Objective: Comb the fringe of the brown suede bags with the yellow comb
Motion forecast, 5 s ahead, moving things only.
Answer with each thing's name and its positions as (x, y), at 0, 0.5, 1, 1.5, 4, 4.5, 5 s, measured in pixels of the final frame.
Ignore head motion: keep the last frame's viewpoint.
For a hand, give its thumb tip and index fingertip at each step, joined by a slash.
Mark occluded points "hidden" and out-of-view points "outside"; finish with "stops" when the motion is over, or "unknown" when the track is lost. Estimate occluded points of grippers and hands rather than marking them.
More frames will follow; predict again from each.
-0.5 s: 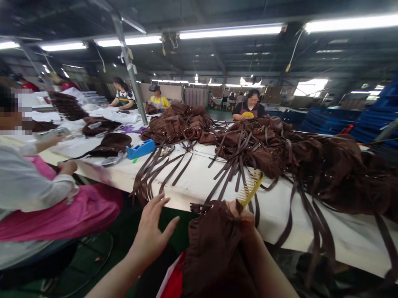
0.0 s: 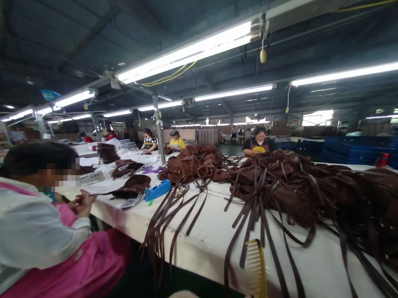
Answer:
yellow wide-tooth comb: (267, 267) (257, 284) outside outside outside outside outside

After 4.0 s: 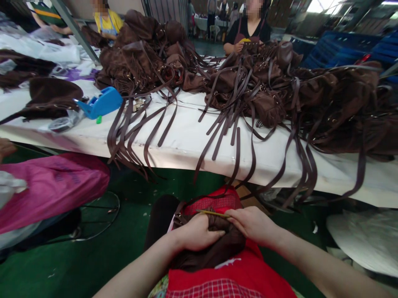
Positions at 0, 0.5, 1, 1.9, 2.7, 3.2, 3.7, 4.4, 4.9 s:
yellow wide-tooth comb: (213, 214) (221, 203) (224, 210) (217, 206) (230, 221) (239, 204) (236, 177) (239, 161) (255, 197)
brown suede fringed bag: hidden (212, 241) (209, 241) (202, 230) (210, 236) (215, 234) (220, 227) (218, 198) (222, 197)
right hand: (230, 219)/(227, 219) (236, 204)/(238, 206) (242, 216)/(235, 214) (235, 218)/(229, 209) (248, 231)/(239, 223) (252, 217)/(242, 213) (237, 192)/(233, 188) (238, 181)/(235, 184) (244, 214)/(246, 211)

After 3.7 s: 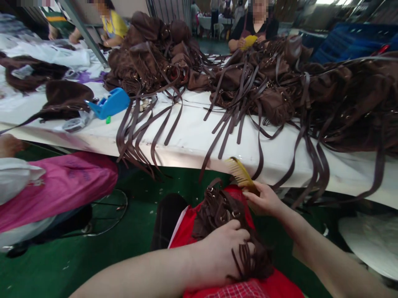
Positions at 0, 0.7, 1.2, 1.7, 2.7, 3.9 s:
yellow wide-tooth comb: (243, 175) (246, 159) (263, 197) (247, 210) (233, 179) (209, 217)
brown suede fringed bag: (227, 225) (225, 196) (228, 196) (227, 192) (217, 200) (191, 238)
left hand: (252, 265)/(250, 265) (236, 230)/(239, 229) (231, 228)/(227, 235) (228, 209)/(225, 205) (198, 188)/(188, 192) (215, 237)/(217, 236)
right hand: (244, 191)/(240, 187) (245, 179)/(242, 182) (251, 213)/(253, 210) (251, 221)/(252, 222) (238, 208)/(229, 208) (222, 225)/(221, 227)

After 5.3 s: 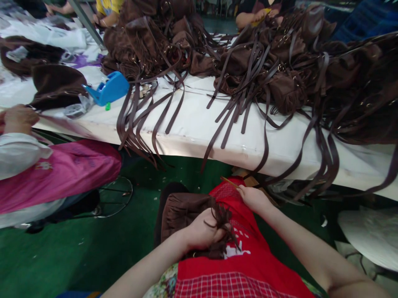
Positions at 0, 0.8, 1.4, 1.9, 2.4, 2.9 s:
yellow wide-tooth comb: (232, 184) (214, 181) (205, 185) (198, 173) (227, 167) (226, 184)
brown suede fringed bag: (192, 222) (191, 222) (189, 220) (201, 216) (220, 218) (215, 216)
left hand: (228, 225)/(227, 226) (229, 249)/(241, 243) (222, 234)/(230, 221) (206, 160)/(215, 163) (236, 218)/(239, 214) (229, 207)/(231, 204)
right hand: (237, 191)/(239, 194) (213, 208)/(212, 197) (213, 211)/(213, 207) (211, 206)/(207, 202) (237, 192)/(232, 192) (240, 194)/(236, 195)

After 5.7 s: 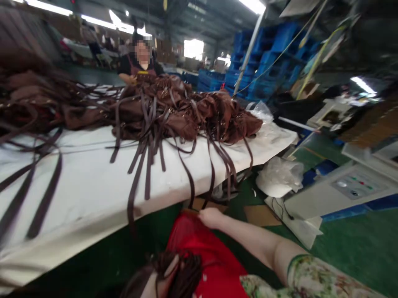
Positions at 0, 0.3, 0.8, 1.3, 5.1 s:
yellow wide-tooth comb: (192, 211) (182, 224) (162, 274) (181, 227) (196, 211)
brown suede fringed bag: (168, 276) outside outside outside hidden
left hand: (178, 248)/(181, 250) (154, 261)/(170, 267) (176, 288)/(177, 260) (175, 282)/(182, 277) unknown
right hand: (197, 220)/(201, 224) (194, 227)/(195, 240) (179, 268)/(186, 267) (189, 230)/(195, 230) (205, 219)/(205, 227)

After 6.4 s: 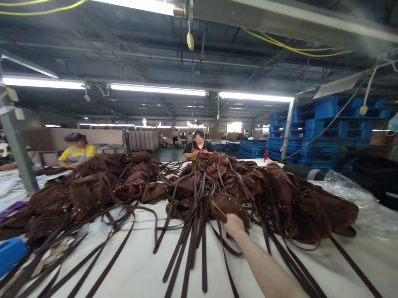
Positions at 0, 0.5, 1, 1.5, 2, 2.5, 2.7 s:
yellow wide-tooth comb: (220, 210) (215, 284) outside outside outside outside outside
brown suede fringed bag: (229, 212) (222, 279) hidden hidden hidden hidden hidden

